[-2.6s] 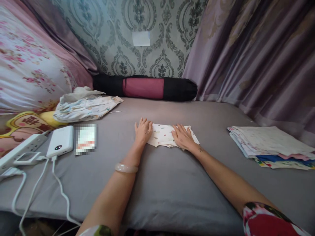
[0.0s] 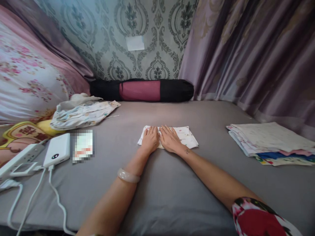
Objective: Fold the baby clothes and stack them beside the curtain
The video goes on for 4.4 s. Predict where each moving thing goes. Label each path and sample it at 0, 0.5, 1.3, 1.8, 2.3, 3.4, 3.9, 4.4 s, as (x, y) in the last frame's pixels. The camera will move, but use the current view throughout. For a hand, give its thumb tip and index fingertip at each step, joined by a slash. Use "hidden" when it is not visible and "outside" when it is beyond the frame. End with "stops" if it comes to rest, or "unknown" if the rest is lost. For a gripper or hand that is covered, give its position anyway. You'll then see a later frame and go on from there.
white baby garment with small colorful prints: (168, 137) (167, 137) (168, 138) (167, 138) (168, 137) (196, 129) (274, 126) (281, 136)
left hand: (158, 135)/(158, 129) (166, 138)/(166, 130) (170, 143)/(168, 132) (159, 135)/(153, 128) (150, 131)/(144, 127) (180, 119)/(176, 121) (252, 118)/(246, 121) (262, 129)/(251, 133)
right hand: (160, 135)/(160, 128) (169, 136)/(167, 128) (174, 136)/(174, 128) (179, 134)/(182, 128) (189, 131)/(189, 127) (219, 126)/(220, 128) outside outside

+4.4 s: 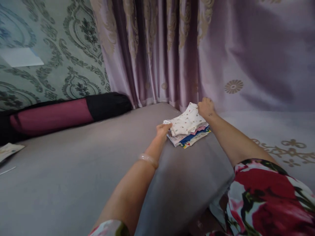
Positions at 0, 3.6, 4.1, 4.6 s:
white baby garment with small colorful prints: (187, 121) hidden hidden (113, 127)
left hand: (175, 122)/(170, 127) outside outside outside
right hand: (200, 106)/(200, 106) (121, 165)/(120, 154) stops

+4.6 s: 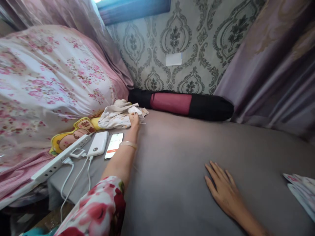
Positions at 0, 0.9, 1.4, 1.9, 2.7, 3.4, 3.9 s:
white baby jacket with blue trim: (135, 112) (178, 137) (179, 147) (180, 150) (207, 144) (211, 140) (203, 150)
left hand: (138, 114)/(137, 113) (179, 127)/(181, 129) (181, 127)/(182, 130) unknown
right hand: (206, 178)/(205, 165) (184, 147)/(181, 137) (191, 137)/(189, 134) (190, 139)/(189, 139) (234, 125)/(230, 128) (249, 124)/(244, 125) (226, 135)/(222, 135)

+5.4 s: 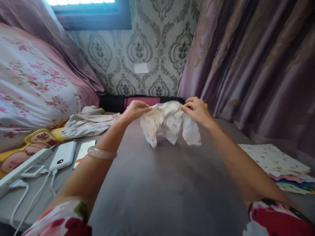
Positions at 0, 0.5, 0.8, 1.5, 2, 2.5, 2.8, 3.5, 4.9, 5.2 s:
white baby jacket with blue trim: (167, 122) (166, 121) (164, 121) (161, 158) (161, 159) (161, 149) (162, 144) stops
left hand: (148, 104)/(147, 104) (151, 100)/(150, 102) (147, 101)/(148, 103) (148, 126)/(147, 129) (153, 134)/(152, 135) (155, 127)/(154, 128) (155, 124)/(154, 125) (174, 133)/(174, 131) (172, 135)/(174, 131) (172, 135)/(174, 131)
right hand: (182, 104)/(183, 107) (184, 102)/(183, 105) (184, 101)/(182, 104) (174, 128)/(174, 131) (170, 135)/(170, 137) (168, 129)/(169, 130) (168, 126)/(168, 127) (179, 126)/(179, 131) (199, 132)/(198, 132) (175, 130)/(173, 127)

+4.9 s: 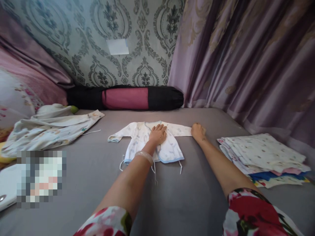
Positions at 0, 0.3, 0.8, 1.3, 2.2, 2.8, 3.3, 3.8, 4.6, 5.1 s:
left hand: (165, 132)/(166, 127) (165, 132)/(166, 127) (160, 128)/(160, 122) (113, 136)/(109, 130) (109, 134)/(114, 132) (106, 133)/(105, 137) (106, 131)/(104, 130) (125, 133)/(127, 129) (156, 161)/(151, 151) (147, 154)/(144, 156)
right hand: (195, 126)/(193, 126) (168, 126)/(165, 123) (167, 130)/(166, 124) (153, 124)/(151, 120) (134, 129)/(134, 124) (134, 132)/(134, 126) (134, 133)/(135, 126) unknown

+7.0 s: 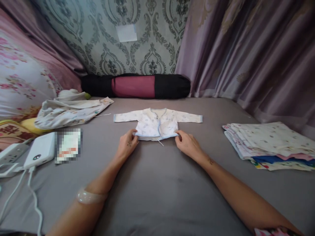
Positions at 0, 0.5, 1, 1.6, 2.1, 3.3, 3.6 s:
left hand: (136, 137)/(138, 132) (139, 135)/(137, 133) (136, 139)/(138, 138) (150, 129)/(151, 126) (154, 131)/(148, 123) (160, 137)/(159, 127) (160, 137)/(160, 128)
right hand: (178, 137)/(175, 133) (180, 138)/(176, 135) (183, 139)/(180, 141) (168, 132)/(169, 124) (166, 120)/(165, 123) (154, 111)/(153, 110) (144, 115)/(145, 110)

